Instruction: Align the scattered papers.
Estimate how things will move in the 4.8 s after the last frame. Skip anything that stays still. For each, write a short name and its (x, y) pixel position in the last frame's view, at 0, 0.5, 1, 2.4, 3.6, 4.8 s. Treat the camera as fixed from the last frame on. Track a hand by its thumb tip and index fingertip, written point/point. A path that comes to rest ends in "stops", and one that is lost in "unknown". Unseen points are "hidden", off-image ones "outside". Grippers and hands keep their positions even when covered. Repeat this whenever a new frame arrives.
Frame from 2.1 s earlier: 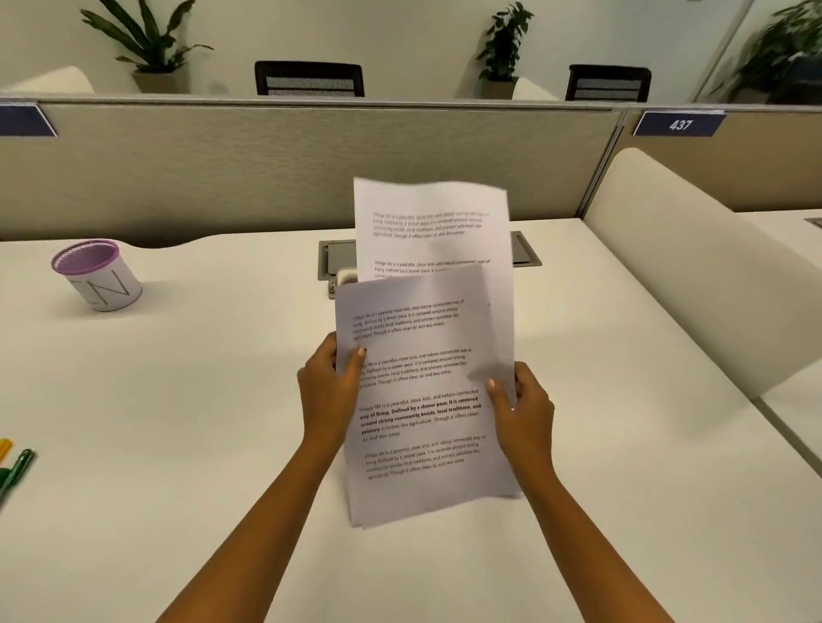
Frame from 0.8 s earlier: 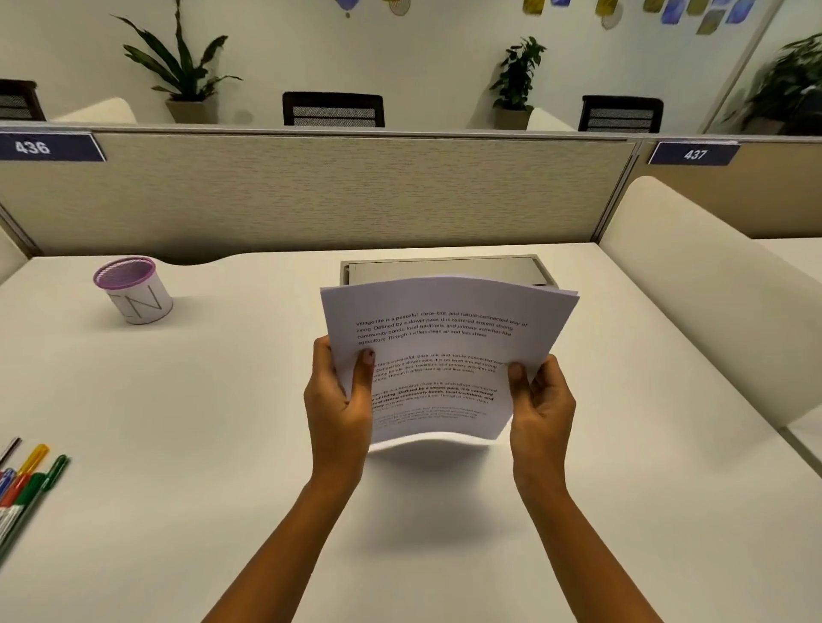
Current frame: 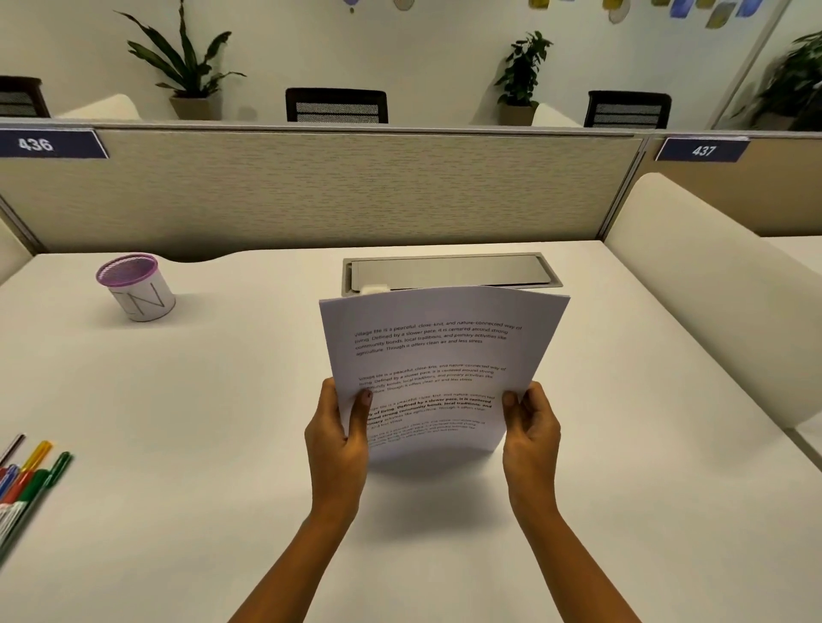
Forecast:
stack of printed papers: (437, 375) (396, 323) (399, 361) (387, 396) (388, 347) (388, 366)
left hand: (366, 394)/(360, 382) (334, 360)/(321, 342) (242, 371)/(265, 357) (282, 420)/(283, 412) (300, 369)/(303, 362) (272, 338)/(225, 285)
right hand: (507, 395)/(498, 396) (482, 417)/(485, 401) (507, 389)/(500, 379) (493, 436)/(522, 417) (454, 361)/(450, 351) (450, 351)/(450, 338)

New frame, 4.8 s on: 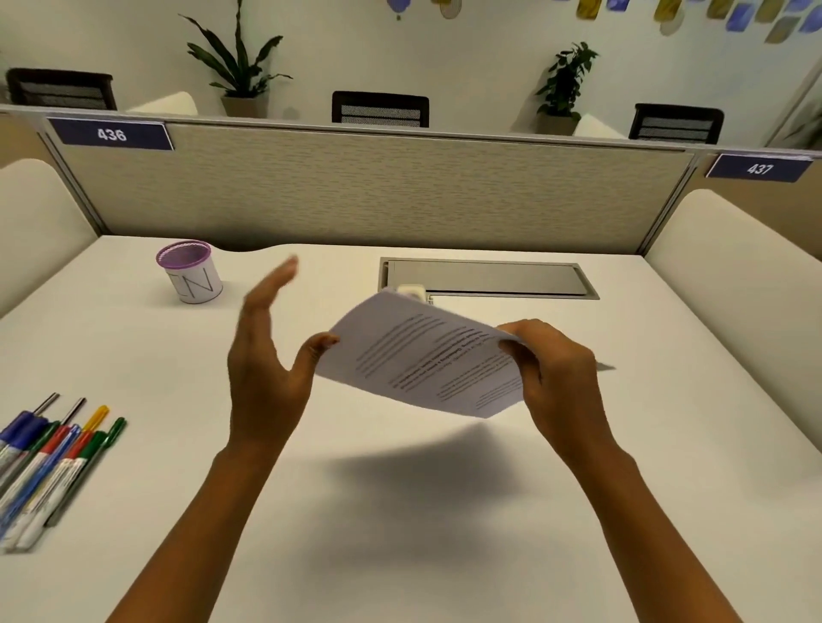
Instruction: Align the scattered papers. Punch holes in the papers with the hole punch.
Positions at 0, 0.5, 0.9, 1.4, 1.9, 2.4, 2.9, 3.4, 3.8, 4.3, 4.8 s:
stack of printed papers: (434, 360) (415, 382) (412, 382) (407, 399) (411, 401) (397, 342) (432, 349) (490, 400) (506, 412) stops
left hand: (329, 324)/(291, 271) (297, 344)/(309, 340) (292, 362)/(300, 360) (301, 396)/(302, 383) (306, 408)/(308, 397) (314, 397)/(313, 388) (351, 417)/(350, 406) (335, 426)/(352, 417) (366, 352)/(375, 352) (414, 284)/(410, 269) (424, 287)/(418, 288)
right hand: (498, 350)/(495, 337) (529, 358)/(529, 349) (525, 378)/(524, 359) (510, 406)/(509, 391) (509, 414)/(506, 403) (489, 388)/(489, 385) (481, 382)/(483, 374) (539, 406)/(535, 407) (551, 410)/(555, 419) (550, 404)/(553, 408) (550, 405)/(553, 411)

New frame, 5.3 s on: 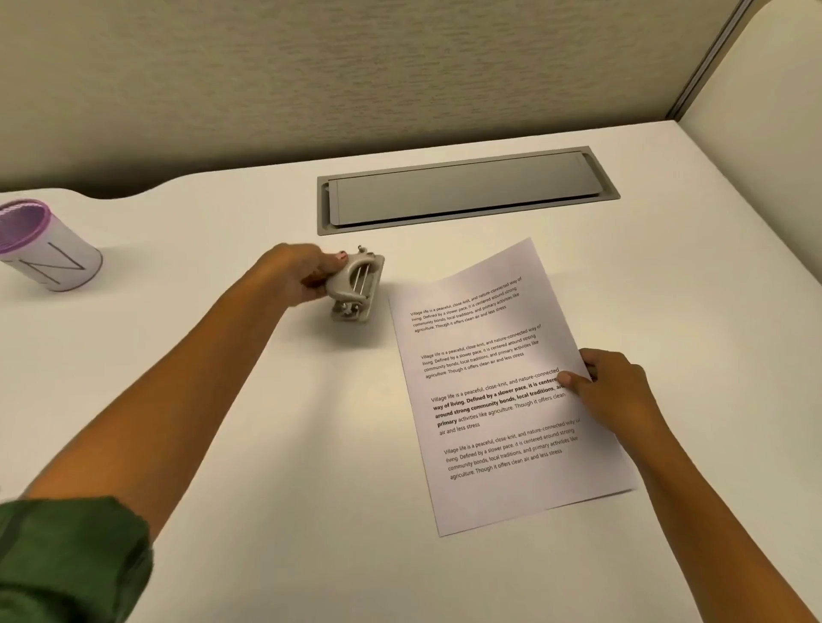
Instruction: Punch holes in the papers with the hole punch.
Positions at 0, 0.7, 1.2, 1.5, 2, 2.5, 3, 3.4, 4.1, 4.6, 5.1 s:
stack of printed papers: (498, 388) (473, 398) (448, 403) (435, 407) (428, 407) stops
gray metal hole punch: (356, 285) (327, 413) (325, 413) (326, 412) (328, 412) (329, 415) (334, 426) (338, 431) (337, 421) (335, 414) (337, 411)
left hand: (345, 264)/(341, 268) (314, 389)/(313, 383) (314, 389)/(314, 383) (315, 388)/(316, 383) (317, 384)/(316, 380) (313, 326)/(278, 303) (333, 336)/(298, 308) (334, 337)/(295, 311) (356, 352)/(293, 314) (337, 361)/(302, 316) (335, 359)/(301, 314)
right hand: (560, 372)/(561, 369) (528, 396)/(526, 386) (503, 395)/(501, 385) (491, 397)/(489, 387) (484, 400)/(483, 392) stops

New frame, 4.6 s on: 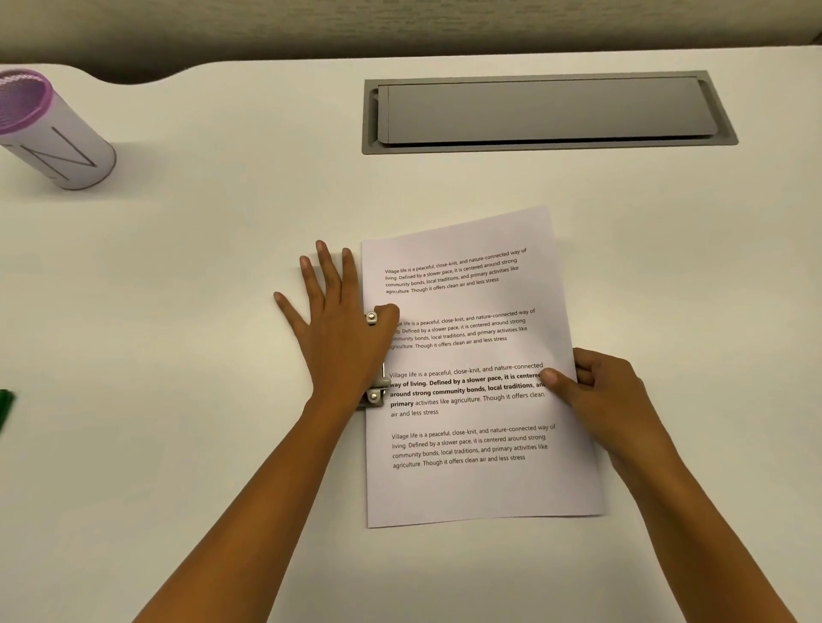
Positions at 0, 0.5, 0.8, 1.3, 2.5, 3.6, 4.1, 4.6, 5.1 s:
stack of printed papers: (471, 367) (471, 369) (471, 370) (473, 371) (564, 279) (606, 253) (594, 220) (585, 285) (568, 286)
left hand: (377, 305)/(341, 249) (375, 303)/(340, 247) (378, 302)/(344, 247) (376, 301)/(344, 246) (434, 280)/(439, 246) (458, 318)/(467, 302) (352, 239)/(345, 204) (373, 166)/(378, 101) (309, 236)/(314, 227)
right hand: (541, 371)/(538, 359) (540, 371)/(538, 360) (541, 370)/(538, 361) (542, 369)/(538, 359) (654, 325)/(663, 303) (681, 330)/(694, 312) (733, 315)/(736, 323) outside/(804, 284) outside

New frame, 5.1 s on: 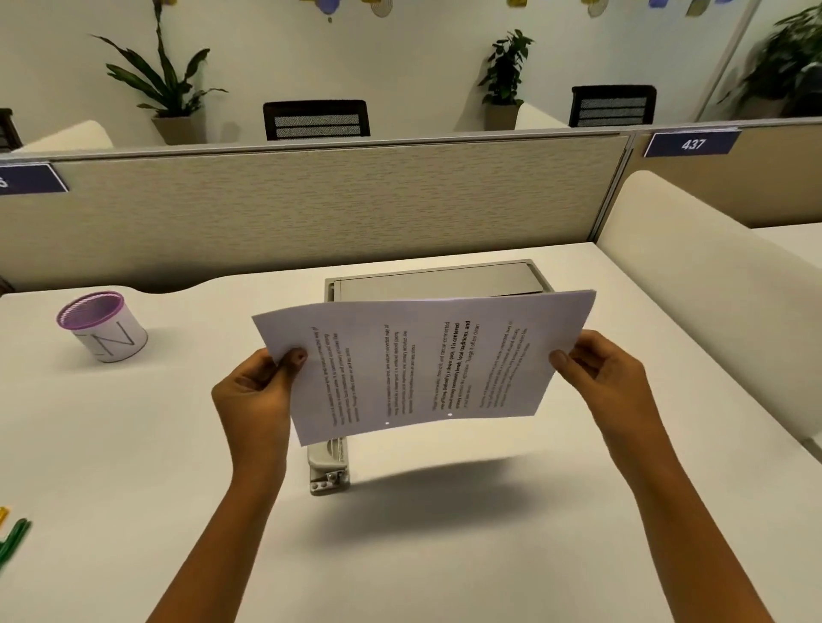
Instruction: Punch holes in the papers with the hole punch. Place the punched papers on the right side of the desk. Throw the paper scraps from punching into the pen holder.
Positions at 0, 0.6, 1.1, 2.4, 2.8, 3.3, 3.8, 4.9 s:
stack of printed papers: (424, 365) (466, 406) (465, 405) (576, 360) stops
gray metal hole punch: (327, 462) (327, 462) (327, 462) (327, 462) (327, 462) (327, 462) (326, 456) (263, 490)
left hand: (294, 347)/(297, 340) (360, 413)/(363, 397) (361, 412)/(365, 397) (458, 422)/(431, 391) (455, 422)/(431, 392) (433, 415)/(422, 391) (309, 432)/(308, 428) (247, 472)/(252, 477)
right hand: (554, 354)/(552, 339) (577, 405)/(570, 396) (576, 412)/(569, 405) (603, 419)/(610, 417) (599, 416)/(603, 416) (557, 407)/(585, 395) (433, 465)/(448, 421) (433, 466)/(449, 421)

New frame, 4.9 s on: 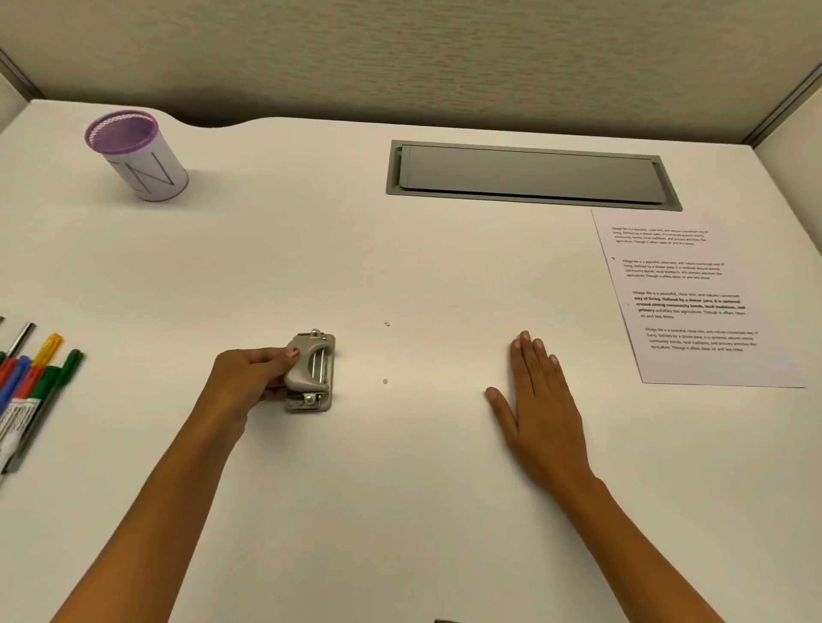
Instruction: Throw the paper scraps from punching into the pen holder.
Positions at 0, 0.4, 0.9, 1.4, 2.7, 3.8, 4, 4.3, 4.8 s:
tiny round paper scrap: (385, 382) (385, 382) (385, 382) (385, 382) (380, 384) (367, 326) (327, 306) (253, 253) (105, 123)
left hand: (295, 353)/(299, 357) (253, 345)/(254, 327) (259, 367)/(237, 330) (260, 365)/(236, 330) (259, 366)/(235, 330) (254, 368)/(235, 328) (254, 365)/(231, 325) (216, 354)/(200, 315) (189, 348)/(181, 308)
right hand: (495, 387)/(522, 342) (488, 371)/(493, 340) (400, 322)/(389, 319) (402, 317)/(392, 321) (387, 379)/(385, 383) (375, 328)/(369, 323) (334, 307)/(325, 303) (265, 254)/(253, 250) (109, 120)/(113, 122)

